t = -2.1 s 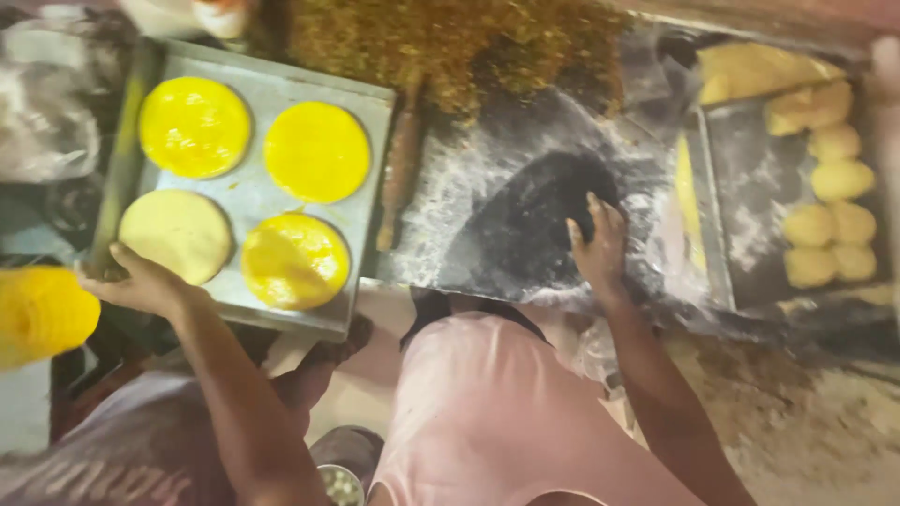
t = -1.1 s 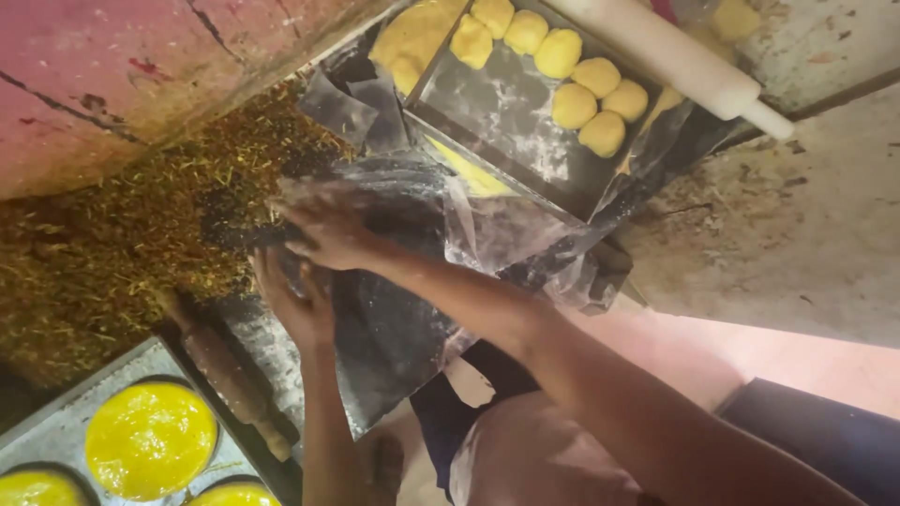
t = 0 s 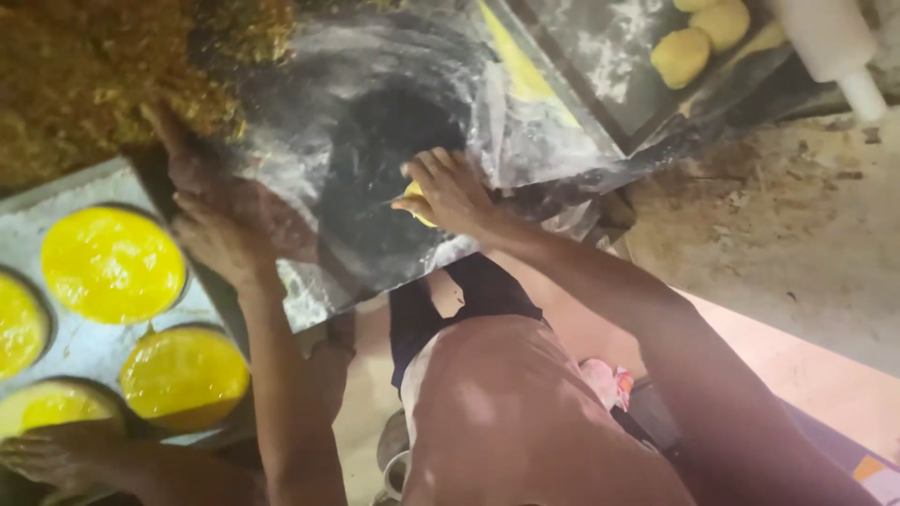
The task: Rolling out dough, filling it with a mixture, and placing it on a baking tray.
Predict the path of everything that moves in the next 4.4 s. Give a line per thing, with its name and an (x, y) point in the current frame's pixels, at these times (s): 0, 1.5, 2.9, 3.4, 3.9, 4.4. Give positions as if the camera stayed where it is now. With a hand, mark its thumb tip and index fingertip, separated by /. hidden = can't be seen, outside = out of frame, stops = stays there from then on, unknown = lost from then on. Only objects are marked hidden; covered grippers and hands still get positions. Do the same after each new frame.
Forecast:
brown wooden rolling pin: (232, 204) (398, 149) (382, 161) (385, 242) (360, 121) (388, 217)
piece of yellow dough: (420, 201) (404, 168) (404, 168) (352, 148) (363, 164) (363, 164)
left hand: (238, 186)/(178, 183) (372, 110)/(335, 69) (353, 171)/(314, 137) (360, 269)/(347, 240) (298, 87)/(260, 62) (360, 244)/(330, 221)
right hand: (406, 206)/(413, 180) (451, 82)/(453, 78) (427, 126)/(429, 117) (339, 133)/(347, 123) (404, 60)/(401, 53) (441, 193)/(440, 188)

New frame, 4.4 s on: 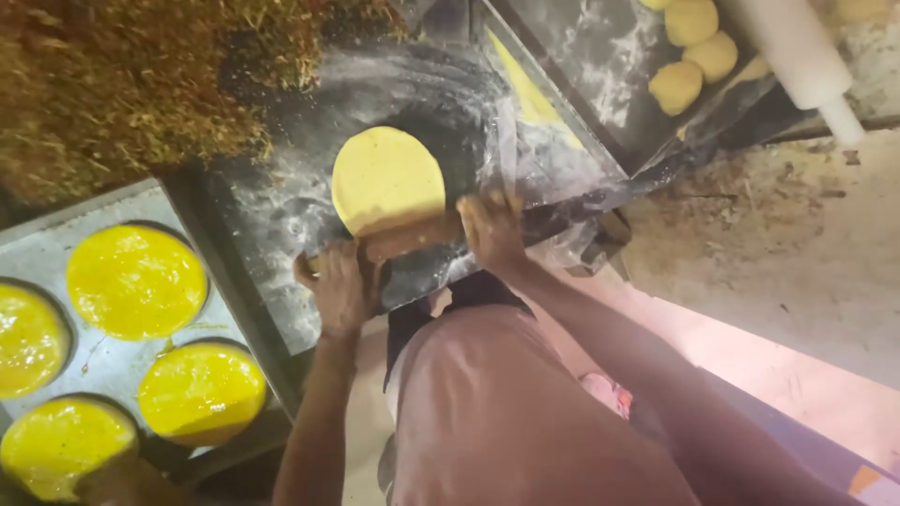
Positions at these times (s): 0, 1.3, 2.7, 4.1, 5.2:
brown wooden rolling pin: (411, 235) (398, 193) (416, 18) stops
piece of yellow dough: (388, 184) (388, 184) (344, 217) (393, 204) (404, 191)
left hand: (385, 261)/(356, 237) (365, 207)/(332, 185) (216, 262)/(216, 209) (382, 225)/(352, 188) (23, 81)/(25, 43)
right hand: (464, 212)/(464, 207) (448, 145)/(454, 143) (342, 202)/(336, 188) (398, 231)/(391, 169) (89, 20)/outside

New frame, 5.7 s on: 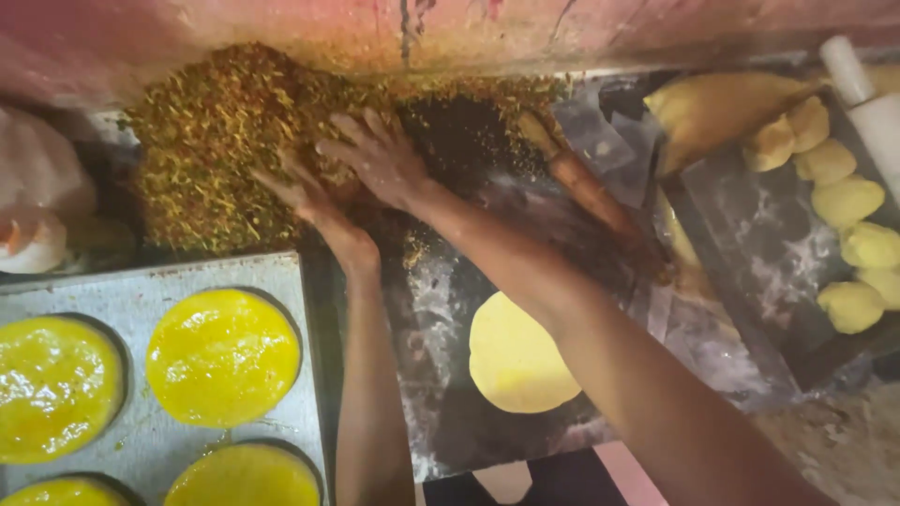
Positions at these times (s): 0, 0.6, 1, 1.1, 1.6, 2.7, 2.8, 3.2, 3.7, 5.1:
handful of shredded filling: hidden (432, 194) (561, 365) (579, 384) (586, 387) (613, 409) (634, 415) (641, 416) (568, 429) (672, 471)
left hand: (304, 222)/(259, 180) (371, 350)/(349, 292) (527, 387)/(496, 332) (530, 387)/(519, 329) (566, 376)/(563, 328) (579, 362)/(580, 327) (611, 365)/(609, 330) (626, 384)/(625, 350) (455, 263)/(431, 196) (600, 396)/(589, 345)
right hand: (357, 170)/(325, 146) (431, 146)/(417, 158) (536, 374)/(531, 347) (553, 390)/(544, 360) (569, 379)/(567, 335) (622, 306)/(607, 318) (642, 350)/(631, 339) (629, 372)/(629, 343) (468, 246)/(481, 209) (641, 385)/(648, 354)

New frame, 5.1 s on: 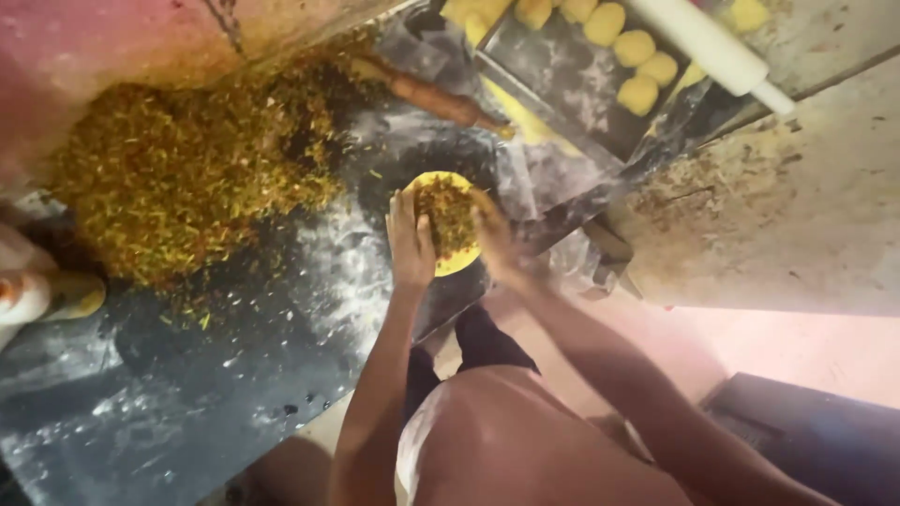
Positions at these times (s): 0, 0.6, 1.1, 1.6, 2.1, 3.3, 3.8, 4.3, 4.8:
piece of yellow dough: (442, 224) (442, 224) (440, 191) (440, 199) (448, 193) (408, 223) (418, 216) (420, 214) (421, 227)
handful of shredded filling: (446, 218) (471, 178) (471, 178) (455, 179) (479, 174) (428, 232) (445, 205) (453, 203) (448, 231)
left hand: (419, 215)/(407, 191) (263, 134)/(238, 126) (371, 246)/(373, 242) (428, 230)/(418, 228) (424, 225)/(420, 219) (410, 218)/(404, 204) (402, 211)/(401, 205) (402, 210)/(403, 203) (403, 205)/(392, 201)
right hand: (468, 206)/(470, 186) (286, 128)/(282, 120) (444, 148)/(452, 140) (453, 163)/(455, 157) (459, 157)/(448, 154) (427, 216)/(407, 190) (380, 180)/(367, 184) (411, 168)/(393, 178) (421, 188)/(410, 185)

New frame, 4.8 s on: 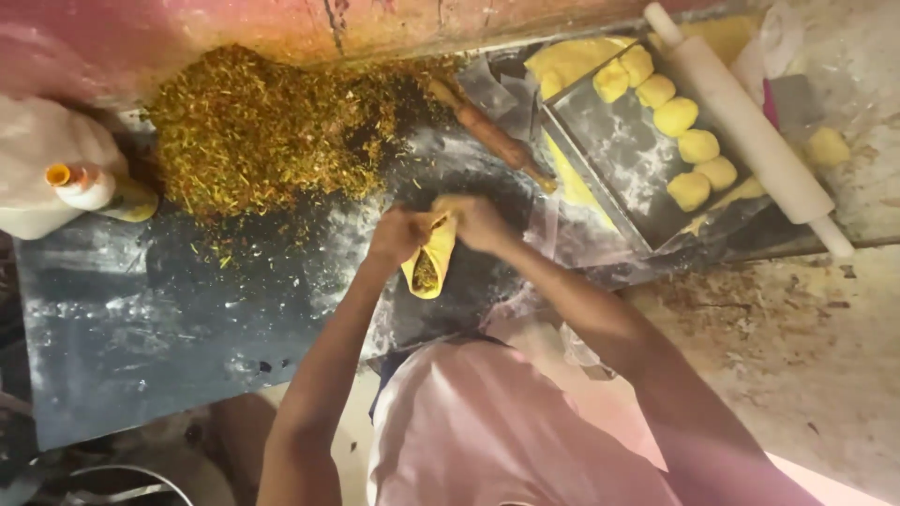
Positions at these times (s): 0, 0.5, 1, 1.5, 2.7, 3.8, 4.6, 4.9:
piece of yellow dough: (429, 253) (421, 254) (423, 259) (434, 256) (456, 258) (445, 281) (446, 271) (449, 284)
handful of shredded filling: (425, 271) (420, 269) (425, 274) (438, 275) (465, 245) hidden hidden hidden
left hand: (423, 227)/(416, 219) (420, 223)/(418, 219) (421, 225)/(419, 229) (423, 233)/(439, 197) (449, 277)/(434, 242) (442, 281)/(445, 248) (441, 275)/(443, 242) (433, 281)/(427, 245)
right hand: (444, 219)/(434, 212) (432, 232)/(423, 212) (429, 235)/(430, 225) (438, 233)/(442, 224) (444, 191)/(441, 165) (464, 283)/(452, 270) (453, 269)/(449, 259) (457, 282)/(450, 267)

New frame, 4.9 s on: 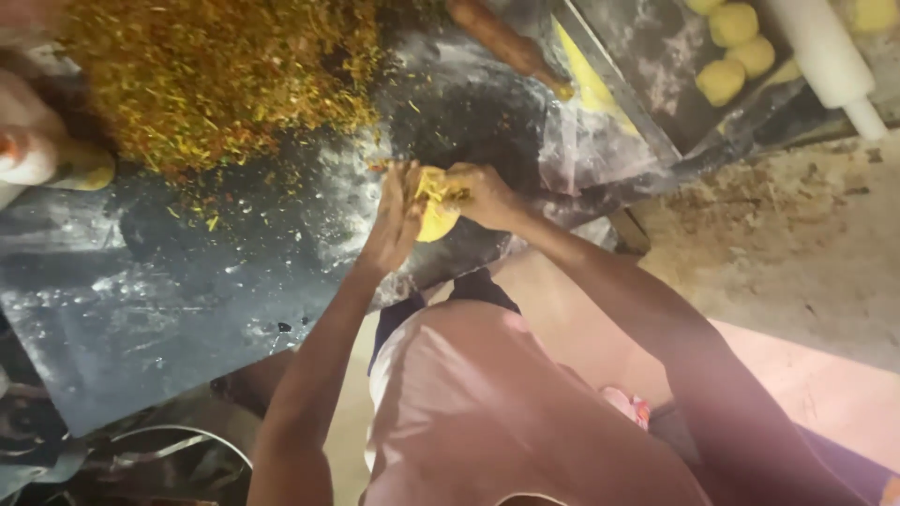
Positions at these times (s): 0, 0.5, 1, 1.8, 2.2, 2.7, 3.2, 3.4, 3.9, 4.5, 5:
piece of yellow dough: (433, 204) (428, 193) (420, 186) (324, 234) (180, 303) (88, 422) (104, 500) (122, 500) (81, 500) (331, 235) (471, 149)
left hand: (414, 203)/(401, 161) (408, 200)/(391, 163) (367, 202)/(348, 166) (286, 227)/(311, 201) (89, 238)/(133, 193) (14, 427)/(36, 358) outside/(72, 468) outside/(119, 505) outside/(84, 464) (294, 230)/(315, 200) (371, 152)/(392, 125)
right hand: (441, 200)/(431, 184) (435, 197)/(422, 182) (423, 186)/(421, 167) (392, 159)/(429, 123) (429, 60)/(466, 38) (212, 106)/(189, 71) outside outside (16, 265)/(4, 268) (527, 166)/(531, 154) (492, 144)/(495, 100)

